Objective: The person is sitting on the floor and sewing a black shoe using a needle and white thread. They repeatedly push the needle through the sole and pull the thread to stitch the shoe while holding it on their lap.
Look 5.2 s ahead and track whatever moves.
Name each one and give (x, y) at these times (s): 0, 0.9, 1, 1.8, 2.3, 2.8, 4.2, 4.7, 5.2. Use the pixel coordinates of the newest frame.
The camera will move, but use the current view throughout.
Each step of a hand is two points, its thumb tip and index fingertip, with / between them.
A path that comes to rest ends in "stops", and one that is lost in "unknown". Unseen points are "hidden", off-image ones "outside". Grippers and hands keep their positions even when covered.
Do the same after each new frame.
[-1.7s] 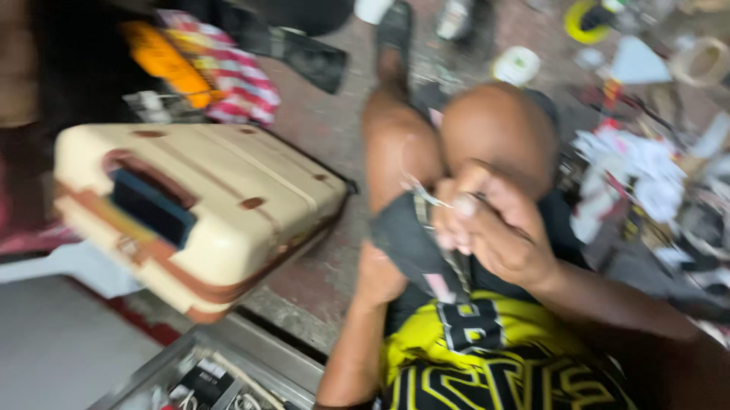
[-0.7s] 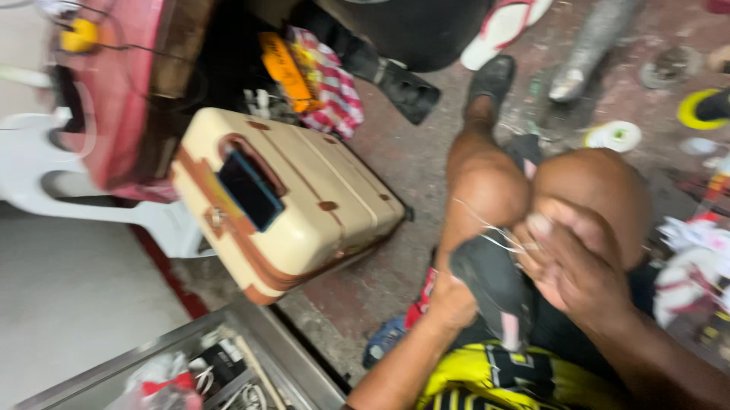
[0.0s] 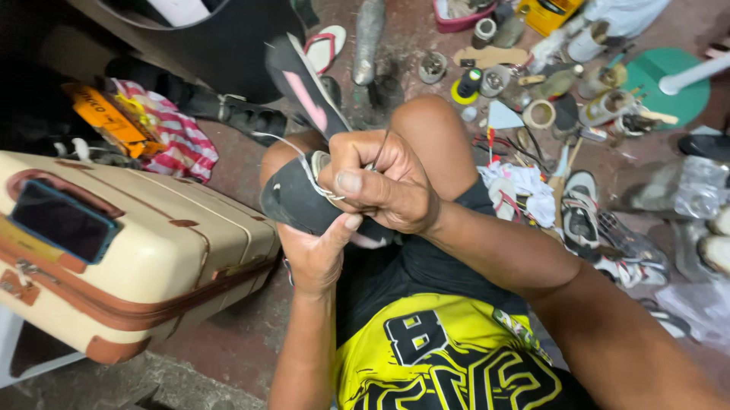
black shoe with pink accents: (308, 188) (333, 195) (334, 192) (327, 183) (339, 170) (357, 163) (383, 161) (383, 169) (380, 171)
sewing awl needle: (376, 157) (493, 146) (456, 176) (353, 200) (378, 190) (391, 181) (447, 175) (424, 174) (418, 170)
white thread: (315, 182) (402, 178) (402, 175) (395, 156) (395, 156) (395, 156) (330, 206) (425, 159) (420, 159)
left hand: (348, 219)/(322, 178) (282, 241)/(295, 202) (285, 243)/(299, 203) (308, 243)/(310, 206) (363, 213)/(343, 184) (386, 195)/(358, 155) (308, 205)/(315, 213) (377, 196)/(378, 200) (379, 196)/(377, 198)
right hand: (353, 175)/(368, 193) (505, 143)/(506, 160) (461, 179)/(455, 180) (364, 225)/(332, 203) (411, 204)/(371, 185) (425, 194)/(397, 179) (441, 181)/(423, 178) (440, 180)/(419, 170) (442, 191)/(413, 172)

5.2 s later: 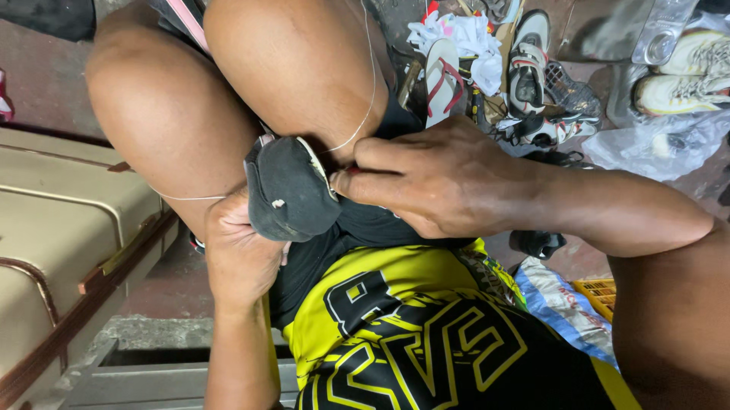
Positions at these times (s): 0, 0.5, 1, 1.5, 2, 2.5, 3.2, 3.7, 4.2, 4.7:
black shoe with pink accents: (287, 182) (279, 178) (288, 175) (278, 182) (277, 165) (277, 165) (277, 165) (277, 165) (265, 177) (268, 174)
sewing awl needle: (344, 174) (323, 187) (341, 180) (393, 152) (349, 186) (366, 179) (366, 201) (367, 214) (344, 172) (351, 170)
white thread: (348, 140) (344, 136) (350, 132) (348, 172) (332, 188) (289, 197) (319, 182) (329, 194) (314, 177) (323, 175)
left hand: (298, 204)/(296, 208) (297, 194)/(290, 199) (294, 201)/(290, 212) (226, 217)/(224, 202) (327, 191)/(318, 188) (237, 219)/(209, 182) (370, 235)/(273, 154) (359, 228)/(276, 153) (199, 224)/(197, 264) (196, 216)/(186, 219)
right hand: (385, 198)/(338, 183) (364, 197)/(334, 181) (360, 194)/(354, 164) (384, 182)/(424, 145) (364, 207)/(391, 175) (354, 207)/(357, 203) (430, 96)/(428, 78) (387, 194)/(368, 150) (314, 235)/(291, 141) (310, 220)/(288, 125)

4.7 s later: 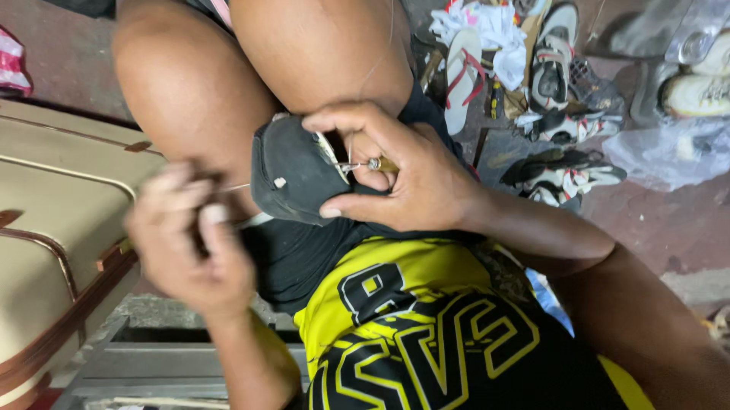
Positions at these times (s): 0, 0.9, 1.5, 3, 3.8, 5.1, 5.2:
black shoe with pink accents: (294, 166) (300, 172) (322, 192) (259, 199) (254, 196) (336, 182) (335, 180)
sewing awl needle: (374, 164) (433, 136) (402, 131) (329, 209) (269, 242) (380, 204) (378, 204)
white thread: (344, 167) (350, 169) (344, 98) (292, 123) stops
left hand: (221, 205)/(211, 207) (305, 209)/(289, 166) (339, 215)/(334, 178) (210, 259)/(223, 193) (233, 264)/(230, 196) (373, 218)/(351, 205) (372, 217)/(348, 205)
right hand: (332, 213)/(313, 117) (394, 155)/(404, 159) (361, 144)/(388, 174) (346, 214)/(336, 202) (302, 247)/(262, 235) (399, 211)/(390, 202) (400, 211)/(392, 202)

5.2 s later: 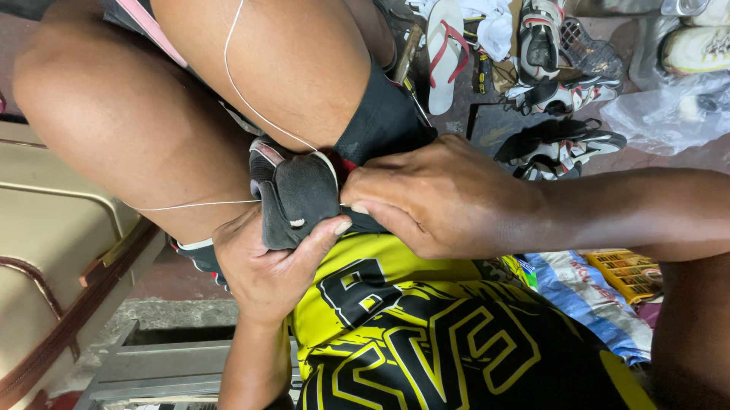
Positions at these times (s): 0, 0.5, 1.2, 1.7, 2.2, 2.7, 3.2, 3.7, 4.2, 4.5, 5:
black shoe with pink accents: (294, 186) (299, 189) (317, 176) (293, 194) (286, 194) (285, 189) (286, 185) (281, 189) (287, 187) (288, 179) (276, 192)
sewing awl needle: (346, 206) (355, 191) (396, 168) (349, 190) (335, 198) (336, 191) (342, 187) (338, 178) (340, 177) (342, 179) (360, 178)
white thread: (262, 118) (268, 112) (310, 212) (270, 113) (261, 118) (251, 112) (239, 110) (244, 108) (251, 104) (250, 105) (315, 170)
left hand: (343, 220)/(316, 208) (234, 231)/(241, 230) (249, 251)/(243, 251) (290, 218)/(299, 201) (296, 211)/(297, 208) (295, 217)/(297, 221) (293, 210)/(297, 218) (293, 209)/(297, 211) (304, 211)/(305, 210) (300, 206)/(302, 203) (238, 217)/(224, 195)
right hand: (370, 213)/(360, 204) (383, 204)/(360, 187) (402, 172)/(390, 166) (384, 190)/(355, 184) (387, 205)/(345, 188) (374, 207)/(352, 178) (345, 200)/(389, 175) (362, 192)/(364, 163) (383, 187)/(357, 169) (355, 199)/(381, 168) (375, 192)/(372, 199)

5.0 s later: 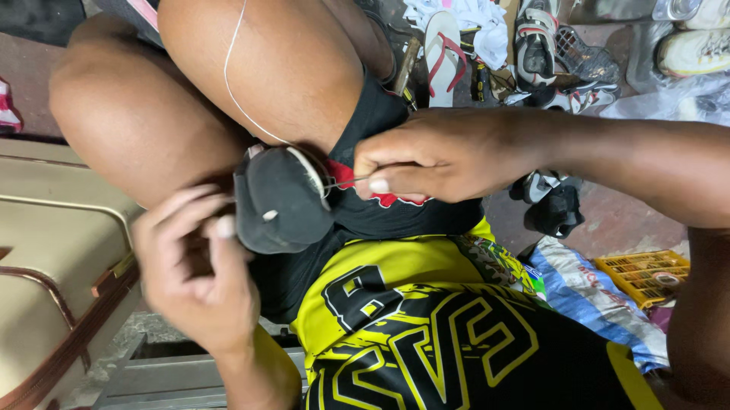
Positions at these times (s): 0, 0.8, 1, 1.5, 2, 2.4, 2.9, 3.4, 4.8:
black shoe with pink accents: (281, 192) (289, 213) (286, 213) (271, 200) (264, 191) stops
sewing awl needle: (360, 179) (393, 197) (346, 193) (385, 186) (341, 241) (313, 179) (341, 226) hidden (342, 178)
white thread: (319, 177) (262, 133) (263, 131) (305, 186) (286, 201) (258, 208) (304, 255) (319, 226) (320, 180)
left hand: (246, 217)/(232, 196) (323, 201)/(306, 178) (315, 201)/(298, 182) (306, 224)/(260, 177) (278, 210)/(265, 213) (165, 265)/(143, 234) (353, 240)/(261, 172) (365, 255)/(233, 177) (209, 222)/(214, 252)
right hand: (374, 191)/(373, 199) (376, 190)/(366, 229) (371, 210)/(353, 197) (408, 208)/(394, 184) (371, 235)/(342, 227) (312, 196)/(308, 189) (320, 255)/(307, 222) (543, 6)/(523, 14) (372, 176)/(371, 169)

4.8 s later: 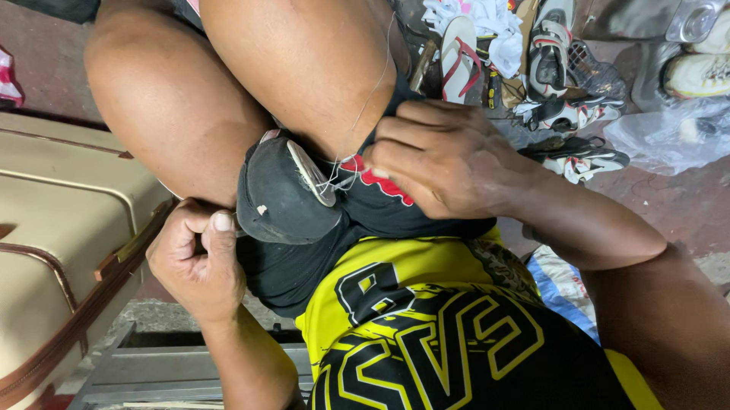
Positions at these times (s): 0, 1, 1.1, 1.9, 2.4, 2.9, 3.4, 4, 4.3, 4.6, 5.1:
black shoe with pink accents: (285, 186) (292, 183) (292, 188) (299, 184) (310, 185) (309, 169) (281, 183) (253, 210) stops
sewing awl needle: (360, 172) (358, 176) (380, 177) (422, 134) (371, 97) outside (330, 126) (357, 201) (287, 245) (259, 259) (257, 257)
white thread: (338, 173) (331, 181) (334, 184) (374, 159) (372, 3) outside (330, 42) (256, 156) stops
left hand: (222, 209)/(225, 240) (284, 211)/(256, 220) (290, 202)/(264, 210) (296, 222)/(268, 161) (334, 204)/(316, 164) (339, 192)/(322, 164) (241, 255)/(266, 157) (239, 272)/(221, 205) (251, 278)/(228, 208) (251, 282)/(228, 208) (257, 277)/(230, 205)
right hand: (391, 172)/(390, 164) (326, 239)/(298, 123) (348, 244)/(322, 102) (384, 161)/(394, 162) (360, 114)/(372, 149) (347, 16)/(361, 53) (302, 135)/(313, 163) (340, 211)/(309, 189) (297, 249)/(257, 244) (288, 257)/(251, 250) (295, 259)/(255, 248)

